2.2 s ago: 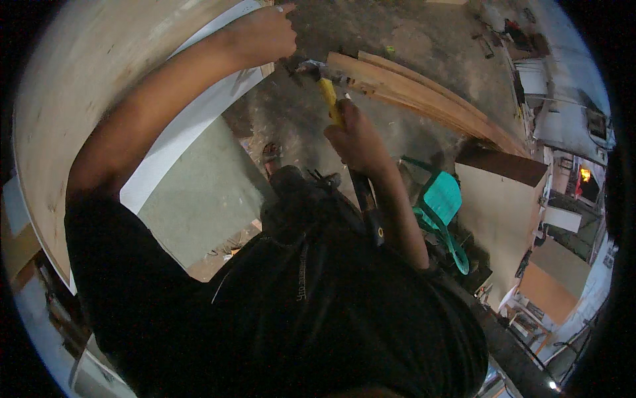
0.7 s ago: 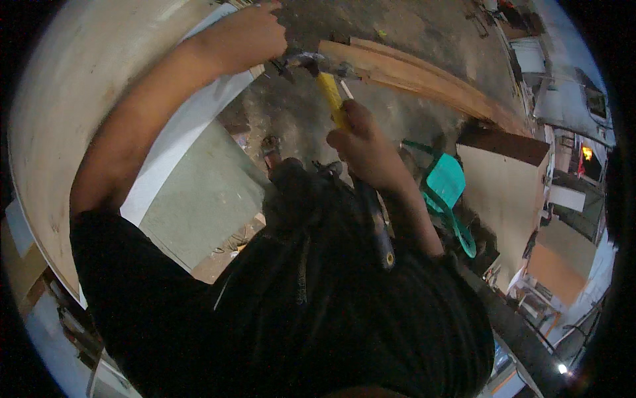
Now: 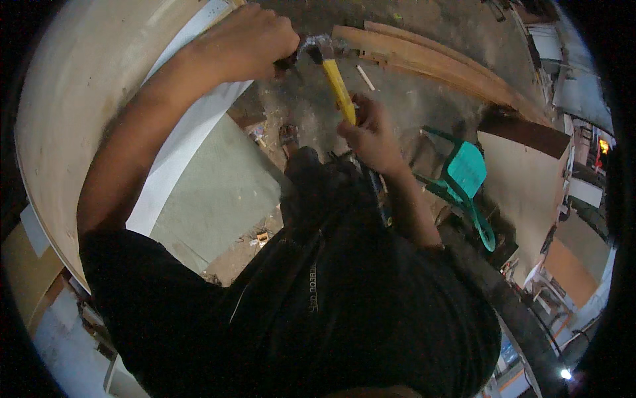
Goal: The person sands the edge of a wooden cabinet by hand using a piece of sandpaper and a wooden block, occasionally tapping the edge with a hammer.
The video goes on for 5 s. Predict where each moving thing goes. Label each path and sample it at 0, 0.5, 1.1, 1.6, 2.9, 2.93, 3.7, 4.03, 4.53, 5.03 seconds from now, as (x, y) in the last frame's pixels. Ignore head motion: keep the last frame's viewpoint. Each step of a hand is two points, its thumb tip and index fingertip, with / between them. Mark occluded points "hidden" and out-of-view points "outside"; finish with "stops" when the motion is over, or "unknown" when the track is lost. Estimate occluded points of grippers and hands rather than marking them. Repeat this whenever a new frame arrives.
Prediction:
claw hammer with yellow and black handle: (350, 117) (401, 122) (261, 196) (266, 187) stops
flat rusty metal chisel blade: (285, 62) (321, 72) (281, 49) (276, 49) (256, 25) (257, 29) (274, 48) (278, 53) (263, 46) (261, 41)
left hand: (268, 63)/(267, 54) (302, 83)/(293, 72) (292, 64)/(260, 58) (303, 66)/(279, 50) outside outside/(269, 4) outside outside/(277, 8) outside/(281, 8) outside
right hand: (335, 127)/(339, 100) (391, 123)/(393, 110) (269, 201)/(260, 191) (251, 149)/(254, 126) (263, 7)/outside (266, 13)/(257, 4) (272, 52)/(275, 32) (268, 58)/(280, 61) (260, 57)/(271, 57) (259, 53)/(268, 55)

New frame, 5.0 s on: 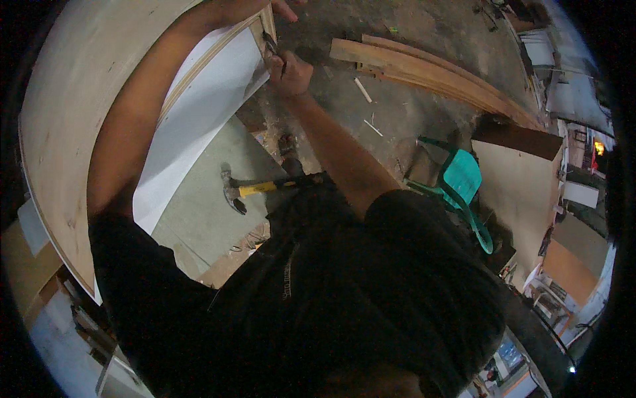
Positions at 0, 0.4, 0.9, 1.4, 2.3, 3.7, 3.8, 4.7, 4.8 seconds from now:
flat rusty metal chisel blade: (272, 47) (281, 49) (289, 32) (288, 53) (299, 55) (374, 146) (361, 158) (282, 61) (283, 58)
left hand: outside/(293, 1) outside outside outside outside outside/(300, 1) (303, 5)/(293, 3) (241, 1)/(250, 3) (249, 4)/(258, 3)
right hand: (270, 57)/(278, 60) (276, 59)/(281, 65) (291, 52)/(312, 53) (283, 67)/(287, 64) (297, 74)/(304, 70) (379, 165)/(376, 170) (366, 170)/(364, 176) (298, 77)/(305, 82) (301, 74)/(307, 79)

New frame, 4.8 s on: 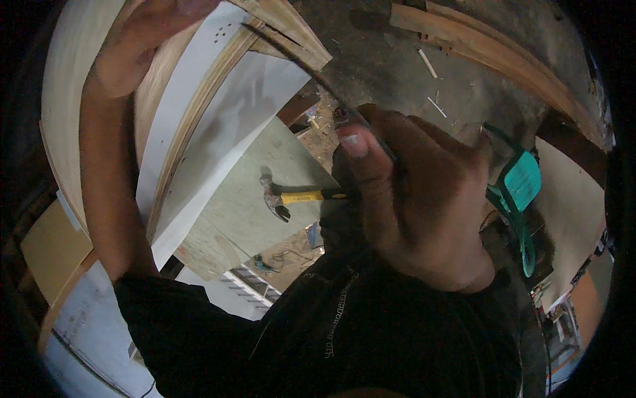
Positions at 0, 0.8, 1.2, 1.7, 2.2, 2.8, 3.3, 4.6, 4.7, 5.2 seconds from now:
flat rusty metal chisel blade: (323, 85) (332, 94) (328, 97) (323, 96) (324, 87) (293, 71) (302, 86) (309, 92) stops
left hand: outside (241, 26)/outside (244, 34)/(238, 11) (252, 27)/(246, 7) (257, 18)/(248, 4) (280, 16)/(256, 3) (329, 70)/(225, 16) (290, 114)/(319, 94) (293, 117)/(314, 97) (299, 120)/(319, 108)
right hand: (357, 131)/(368, 121) (342, 120)/(359, 113) (340, 123)/(354, 121) (327, 116)/(348, 121) (325, 112)/(343, 115) (307, 136)/(313, 132) (294, 123)/(281, 111) (315, 133)/(311, 122) (316, 135)/(308, 126) (317, 130)/(312, 121)

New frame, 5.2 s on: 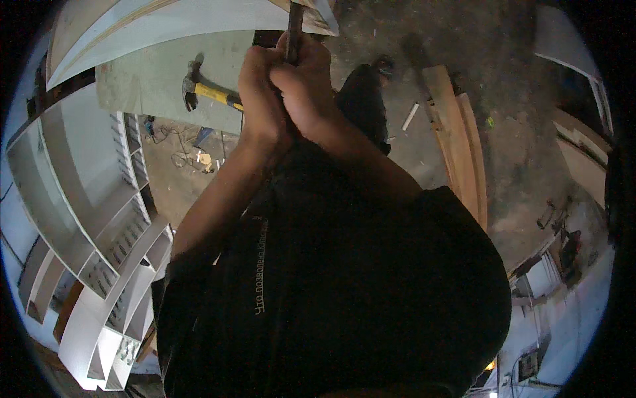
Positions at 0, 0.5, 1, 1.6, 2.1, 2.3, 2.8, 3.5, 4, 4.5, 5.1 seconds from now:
flat rusty metal chisel blade: (293, 40) (287, 34) (294, 83) (271, 72) (267, 57) (252, 57) (235, 10) outside outside (170, 134) outside
left hand: (262, 51)/(286, 57) (267, 105)/(264, 45) (264, 154)/(306, 52) (255, 113)/(276, 60) (162, 139)/(303, 45) (169, 141)/(286, 43) (269, 126)/outside (307, 93)/outside (310, 52)/outside (277, 52)/outside (290, 43)/outside
right hand: (267, 70)/(272, 61) (243, 79)/(249, 80) (248, 140)/(275, 113) (216, 119)/(258, 90) (203, 125)/(257, 84) (196, 122)/(242, 85) (166, 110)/(204, 68) (123, 83)/(196, 54) (146, 35)/(189, 32) (135, 84)/(177, 101) (263, 40)/(301, 46)

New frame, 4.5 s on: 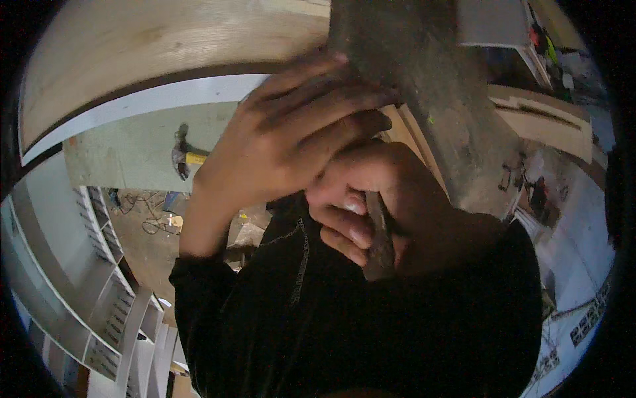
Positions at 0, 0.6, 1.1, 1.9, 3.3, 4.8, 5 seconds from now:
claw hammer with yellow and black handle: (197, 159) (197, 159) (223, 164) (340, 233) (519, 355) (504, 326) (518, 355)
flat rusty metal chisel blade: (376, 224) (365, 104) (307, 44) (337, 25) (364, 61) (377, 43) (365, 42)
left hand: (352, 158)/(367, 112) (340, 141)/(342, 75) (350, 93)/(330, 50) (361, 68)/(336, 41) (381, 110)/(363, 40) (366, 90)/(348, 47) (371, 93)/(343, 48)
right hand: (308, 194)/(349, 205) (313, 134)/(323, 128) (230, 190)/(230, 167) (327, 213)/(330, 202) unknown

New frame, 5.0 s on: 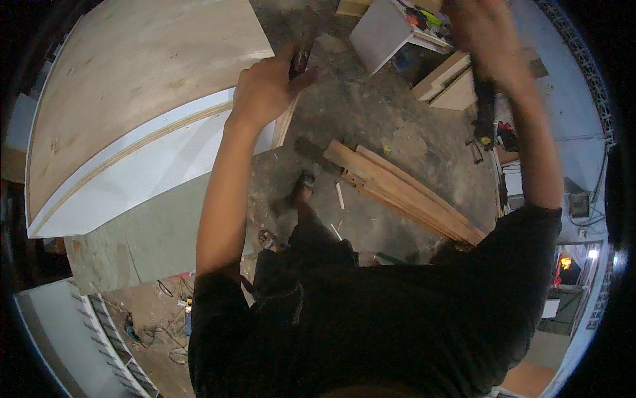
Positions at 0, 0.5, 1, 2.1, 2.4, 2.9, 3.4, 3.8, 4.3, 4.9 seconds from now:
claw hammer with yellow and black handle: (479, 55) (433, 46) (487, 36) (430, 41) (419, 37) (403, 33) (461, 19) (421, 50) (403, 50) (412, 53)
flat rusty metal chisel blade: (302, 52) (305, 40) (311, 43) (303, 44) (303, 42) (307, 45) (298, 47) (307, 56) (293, 56) (292, 64)
left hand: (317, 72)/(293, 64) (324, 54)/(302, 60) (318, 55)/(306, 61) (306, 59)/(295, 56) (308, 60)/(297, 61) (311, 61)/(302, 57) (307, 60)/(297, 60) (312, 58)/(299, 66) (308, 57)/(299, 56) (305, 61)/(294, 62)
right hand: outside/(435, 2) outside/(403, 20) outside outside/(394, 3) (379, 6)/(380, 10) (360, 15)/(365, 19) outside (388, 35)/(389, 34) (368, 28)/(365, 30) (388, 39)/(395, 42)

